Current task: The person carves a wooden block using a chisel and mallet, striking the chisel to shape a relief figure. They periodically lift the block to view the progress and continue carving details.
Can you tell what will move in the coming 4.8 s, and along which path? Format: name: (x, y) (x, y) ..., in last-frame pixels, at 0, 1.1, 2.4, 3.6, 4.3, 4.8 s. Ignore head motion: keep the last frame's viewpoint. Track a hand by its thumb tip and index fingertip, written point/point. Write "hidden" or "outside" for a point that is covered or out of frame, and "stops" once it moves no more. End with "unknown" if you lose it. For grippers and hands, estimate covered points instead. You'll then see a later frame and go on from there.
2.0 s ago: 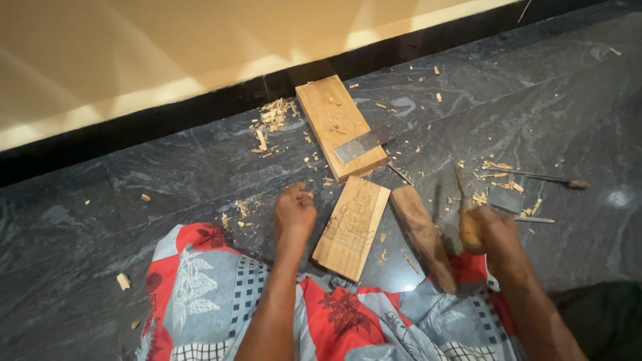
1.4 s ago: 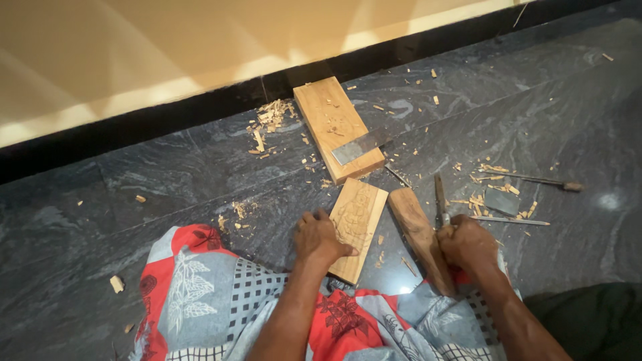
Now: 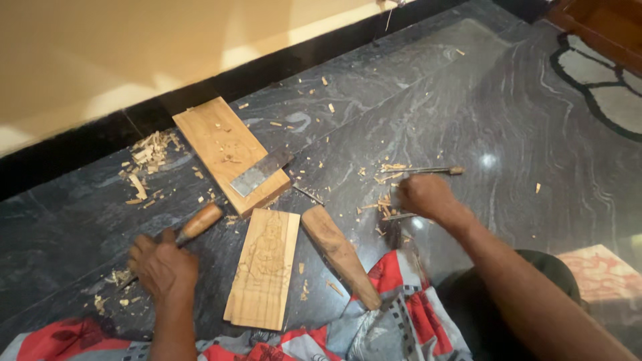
small wooden block with carved relief figure: (263, 269) (263, 269) (263, 269) (263, 269) (240, 264) (241, 264)
small chisel with dark brown handle: (443, 170) hidden (247, 237) (199, 250) (218, 241) (235, 213)
wooden club mallet: (339, 256) (339, 256) (339, 256) (339, 256) (339, 256) (321, 246)
left hand: (183, 248)/(168, 232) (211, 248)/(195, 238) (256, 251)/(264, 245) (210, 248)/(211, 243) (220, 242)/(221, 234) (236, 227)/(241, 228)
right hand: (402, 198)/(408, 195) (436, 185)/(439, 182) (320, 246)/(319, 244) (296, 290)/(289, 229) (267, 287)/(275, 232) (326, 275)/(339, 234)

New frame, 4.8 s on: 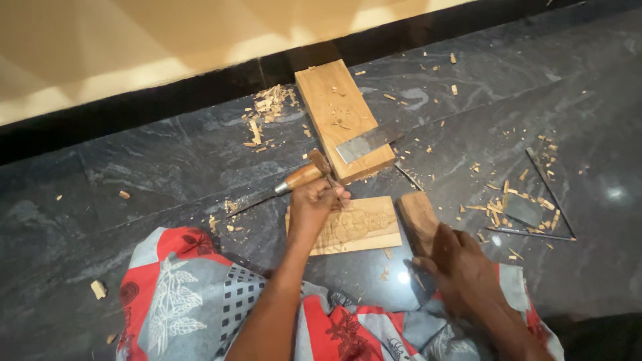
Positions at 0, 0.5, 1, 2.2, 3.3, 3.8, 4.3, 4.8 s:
small chisel with dark brown handle: (328, 175) (339, 179) (339, 180) (361, 184) (345, 176) (349, 179) (354, 181) (324, 170)
wooden club mallet: (425, 233) (426, 233) (423, 233) (421, 136) (460, 179) (450, 138) (390, 157) (460, 177)
left hand: (339, 189)/(343, 191) (348, 193)/(349, 189) (352, 194)/(349, 192) (360, 199)/(354, 195) (352, 191)/(352, 190) (354, 193)/(356, 190) (356, 195)/(356, 188) (337, 179)/(336, 176)
right hand: (419, 262)/(442, 226) (420, 259)/(440, 228) (417, 257)/(438, 233) (431, 193)/(429, 133) (445, 220)/(475, 173) (442, 192)/(481, 127) (414, 178)/(408, 122) (451, 218)/(485, 167)

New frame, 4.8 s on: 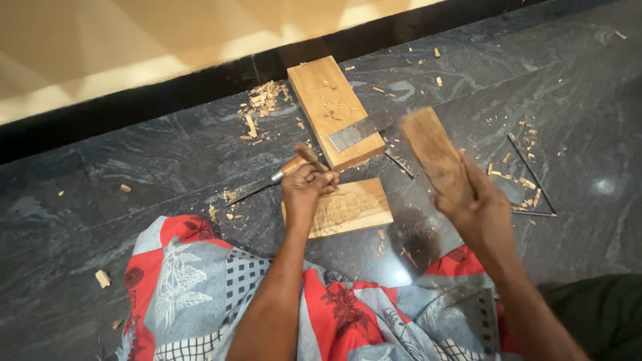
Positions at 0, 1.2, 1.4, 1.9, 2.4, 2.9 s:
small chisel with dark brown handle: (317, 165) (347, 171) (338, 173) (325, 169) (332, 169) (336, 173)
wooden club mallet: (439, 160) (385, 124) (388, 145) (429, 164) (419, 166) (413, 134)
left hand: (329, 173)/(329, 170) (348, 185)/(346, 177) (342, 180)/(342, 175) (334, 179)/(334, 175) (340, 181)/(341, 181) (342, 182)/(344, 179)
right hand: (434, 198)/(460, 150) (404, 168)/(399, 114) (408, 181)/(409, 128) (424, 201)/(445, 157) (416, 202)/(436, 159) (409, 182)/(437, 125)

